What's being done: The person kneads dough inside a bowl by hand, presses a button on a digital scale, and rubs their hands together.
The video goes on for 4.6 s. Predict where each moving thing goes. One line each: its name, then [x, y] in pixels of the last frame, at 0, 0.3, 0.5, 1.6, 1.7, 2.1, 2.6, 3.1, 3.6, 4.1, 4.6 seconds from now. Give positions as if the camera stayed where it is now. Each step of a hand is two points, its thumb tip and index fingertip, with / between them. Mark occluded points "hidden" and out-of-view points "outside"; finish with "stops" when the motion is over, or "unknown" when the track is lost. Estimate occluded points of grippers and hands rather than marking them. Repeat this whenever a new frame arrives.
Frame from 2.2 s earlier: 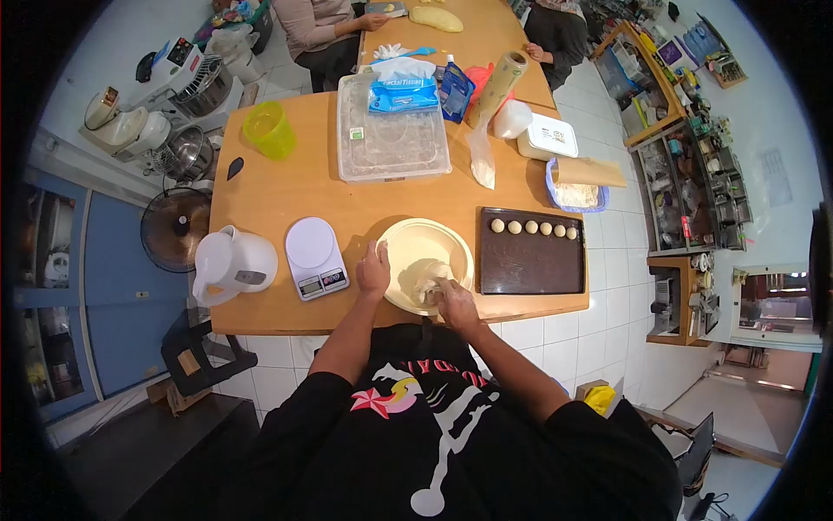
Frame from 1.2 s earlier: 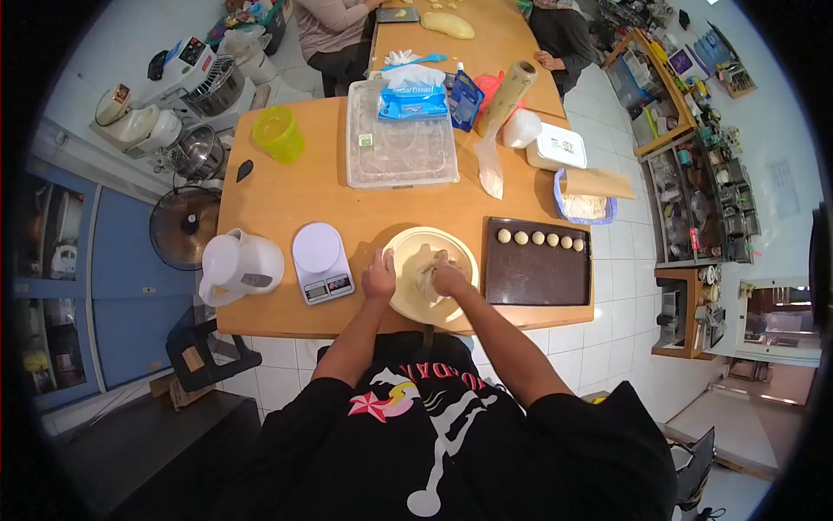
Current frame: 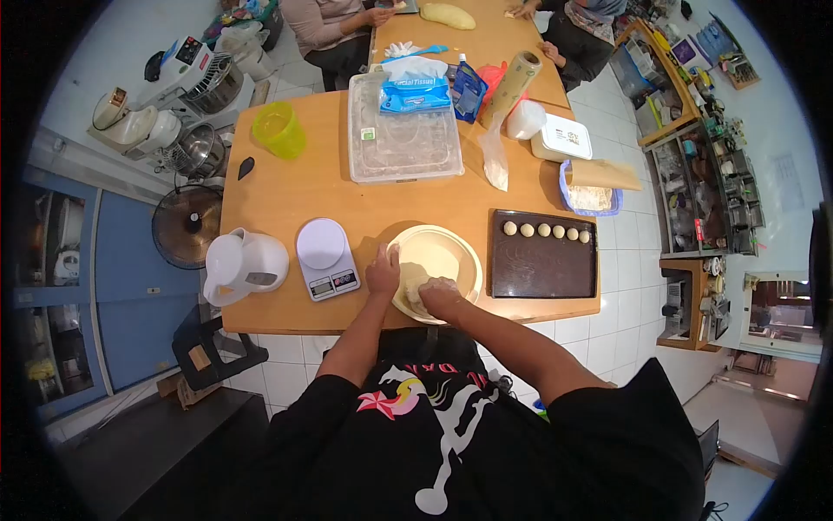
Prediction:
right hand: [429, 298]/[427, 297] [416, 294]/[416, 293] [412, 290]/[411, 290] [441, 243]/[444, 240] [427, 241]/[430, 243] [434, 295]/[431, 286] [430, 299]/[429, 297] [419, 292]/[420, 289] [433, 297]/[432, 286] [426, 290]/[429, 291] [421, 295]/[423, 293]

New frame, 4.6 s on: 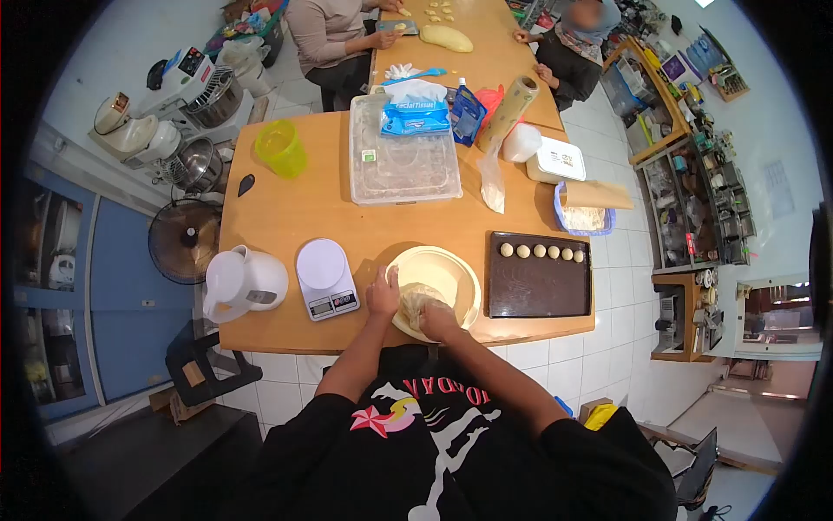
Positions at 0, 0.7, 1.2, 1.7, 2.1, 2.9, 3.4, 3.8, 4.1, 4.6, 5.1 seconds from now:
right hand: [421, 316]/[423, 314] [412, 316]/[417, 313] [421, 319]/[427, 318] [413, 312]/[418, 307] [422, 289]/[426, 286] [434, 321]/[437, 316] [424, 319]/[425, 318] [414, 309]/[414, 308] [432, 313]/[433, 296] [427, 310]/[448, 293] [420, 311]/[428, 293]

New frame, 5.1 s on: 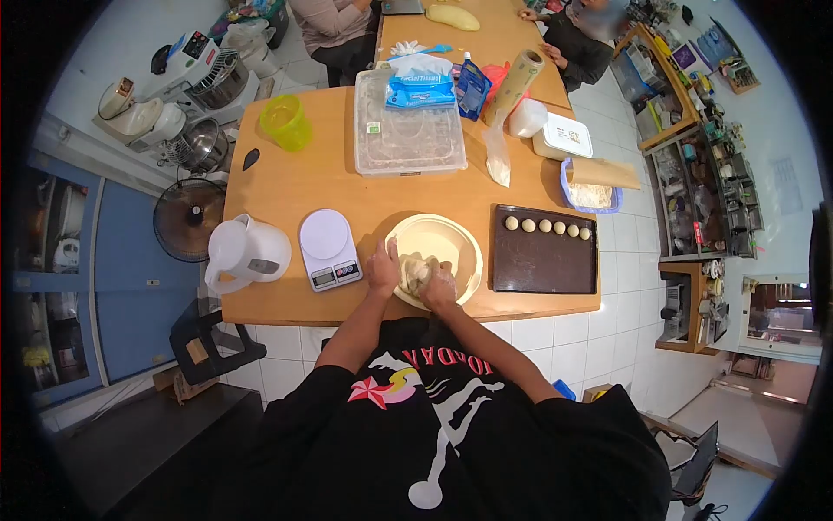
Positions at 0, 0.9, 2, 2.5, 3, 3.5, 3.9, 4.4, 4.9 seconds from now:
large lump of pale dough: [418, 274] [426, 272] [429, 266] [434, 273] [428, 272] [433, 261] [434, 265] [433, 269] [432, 258]
left hand: [395, 242]/[386, 243] [399, 242]/[391, 244] [407, 224]/[405, 235] [420, 239]/[443, 243] [412, 238]/[440, 243] [410, 235]/[423, 239] [411, 230]/[430, 233] [412, 237]/[448, 233] [404, 239]/[429, 231]
right hand: [422, 282]/[431, 263] [434, 258]/[421, 259] [441, 264]/[436, 259] [465, 241]/[447, 235] [449, 236]/[453, 227] [443, 249]/[446, 250] [455, 241]/[431, 242] [454, 238]/[434, 246] [461, 241]/[448, 254]

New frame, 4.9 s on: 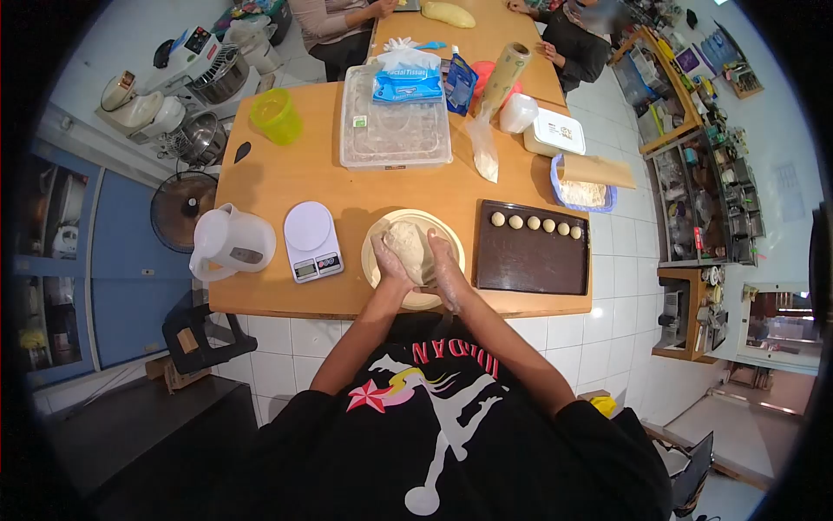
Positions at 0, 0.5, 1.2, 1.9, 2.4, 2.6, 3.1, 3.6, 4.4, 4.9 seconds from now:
large lump of pale dough: [407, 250] [421, 258] [410, 266] [420, 258] [415, 268] [417, 267] [406, 256] [419, 261] [416, 270] [407, 261]
left hand: [380, 230]/[405, 223] [416, 228]/[421, 235] [390, 231]/[417, 224] [403, 230]/[417, 232] [395, 232]/[405, 238] [400, 229]/[419, 231] [380, 228]/[404, 228] [408, 228]/[415, 233] [397, 241]/[422, 239] [386, 236]/[400, 236]
right hand: [435, 232]/[424, 246] [434, 238]/[434, 248] [425, 220]/[410, 225] [428, 232]/[426, 239] [422, 236]/[409, 244] [427, 229]/[412, 239] [426, 238]/[422, 247] [435, 233]/[427, 247] [417, 227]/[425, 221] [411, 232]/[414, 242]

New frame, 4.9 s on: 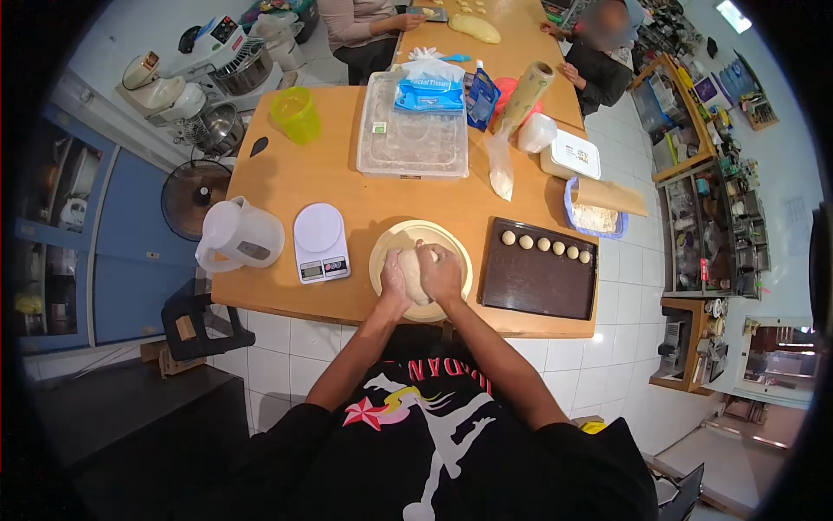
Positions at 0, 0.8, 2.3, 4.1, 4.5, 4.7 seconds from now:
left hand: [397, 245]/[411, 247] [390, 246]/[374, 235] [384, 254]/[378, 253] [382, 254]/[377, 257] stops
right hand: [422, 244]/[424, 253] [417, 258]/[423, 254] [418, 244]/[426, 239] [399, 289]/[410, 292] [407, 303]/[421, 300] [405, 303]/[418, 299]

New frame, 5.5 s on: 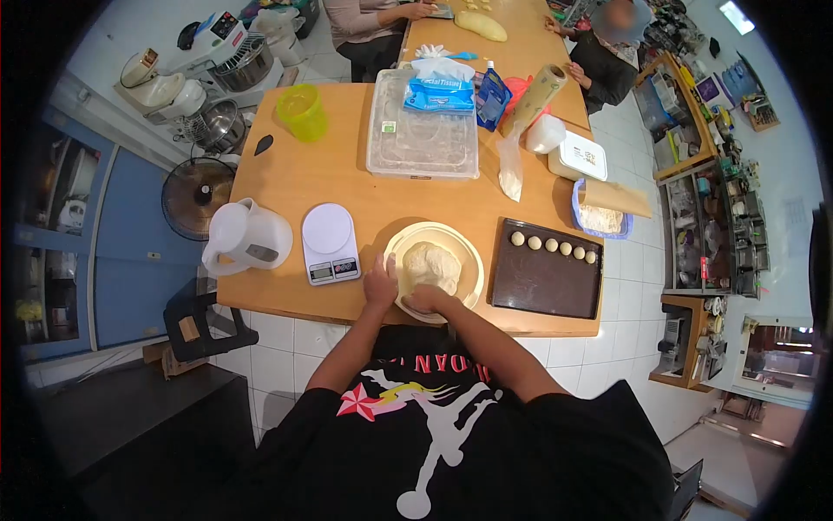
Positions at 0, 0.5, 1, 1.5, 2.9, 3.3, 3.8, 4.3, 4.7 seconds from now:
large lump of pale dough: [432, 268] [431, 268] [429, 271] [427, 270] [432, 269] [426, 270] [431, 276] [431, 286] [438, 289]
right hand: [402, 300]/[415, 302] [404, 289]/[409, 298] [423, 269]/[426, 275] [416, 278]/[425, 276] [412, 304]/[423, 301] [415, 264]/[421, 265] [423, 260]/[432, 261] [425, 291]/[433, 288] [435, 309]/[434, 307]

